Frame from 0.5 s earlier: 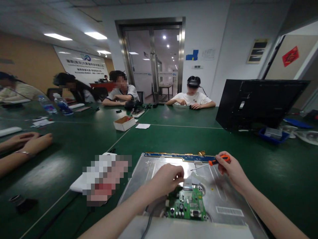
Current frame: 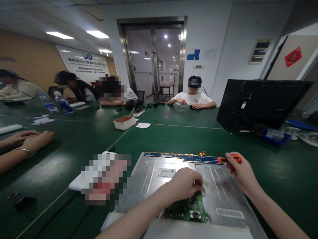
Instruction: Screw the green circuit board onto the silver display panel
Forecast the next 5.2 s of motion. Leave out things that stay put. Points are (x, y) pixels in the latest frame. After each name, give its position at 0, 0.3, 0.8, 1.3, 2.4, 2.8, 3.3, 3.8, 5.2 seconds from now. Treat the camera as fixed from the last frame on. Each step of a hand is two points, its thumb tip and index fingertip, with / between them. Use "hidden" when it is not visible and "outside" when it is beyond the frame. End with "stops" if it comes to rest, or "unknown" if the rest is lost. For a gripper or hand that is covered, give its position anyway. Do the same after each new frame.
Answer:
orange and black screwdriver: (222, 160) (220, 161) (219, 162) (218, 162) (219, 171) (209, 174) stops
right hand: (224, 153)/(228, 157) (222, 154)/(226, 158) (220, 155)/(224, 159) (220, 156)/(225, 155) (218, 169)/(224, 151) (209, 174)/(212, 152) (208, 174)/(213, 154) (208, 174)/(209, 154) (206, 174)/(207, 158)

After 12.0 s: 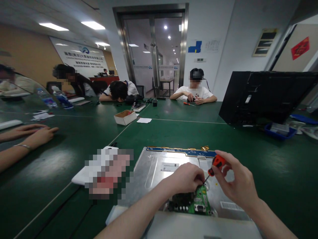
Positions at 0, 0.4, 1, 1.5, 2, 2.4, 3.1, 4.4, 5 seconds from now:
right hand: (215, 166)/(215, 154) (216, 166)/(213, 152) (214, 166)/(214, 154) (214, 165)/(213, 154) (213, 166)/(212, 153) (215, 165)/(213, 153) (212, 165)/(215, 159) (210, 154)/(210, 158) (214, 164)/(209, 162)

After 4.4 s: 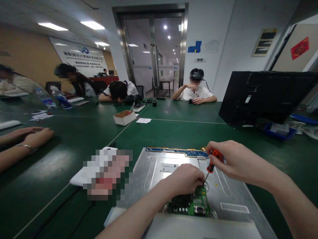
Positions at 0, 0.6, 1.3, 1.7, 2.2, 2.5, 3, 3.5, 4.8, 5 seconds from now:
right hand: (210, 155)/(210, 158) (214, 165)/(209, 162) (205, 161)/(210, 160) (214, 165)/(208, 162) (207, 165)/(212, 163) (211, 163)/(211, 162) (213, 166)/(210, 163) (215, 169)/(208, 163) (209, 166)/(212, 164) (213, 165)/(211, 161)

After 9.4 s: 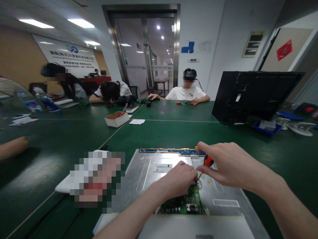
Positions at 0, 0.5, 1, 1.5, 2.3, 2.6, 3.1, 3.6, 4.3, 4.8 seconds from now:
right hand: (201, 165)/(201, 158) (200, 162)/(202, 156) (204, 164)/(201, 158) (200, 166)/(201, 159) (201, 164)/(200, 159) (203, 163)/(202, 161) (203, 165)/(200, 163) (205, 166)/(201, 163) (200, 165)/(202, 164) (203, 162)/(202, 161)

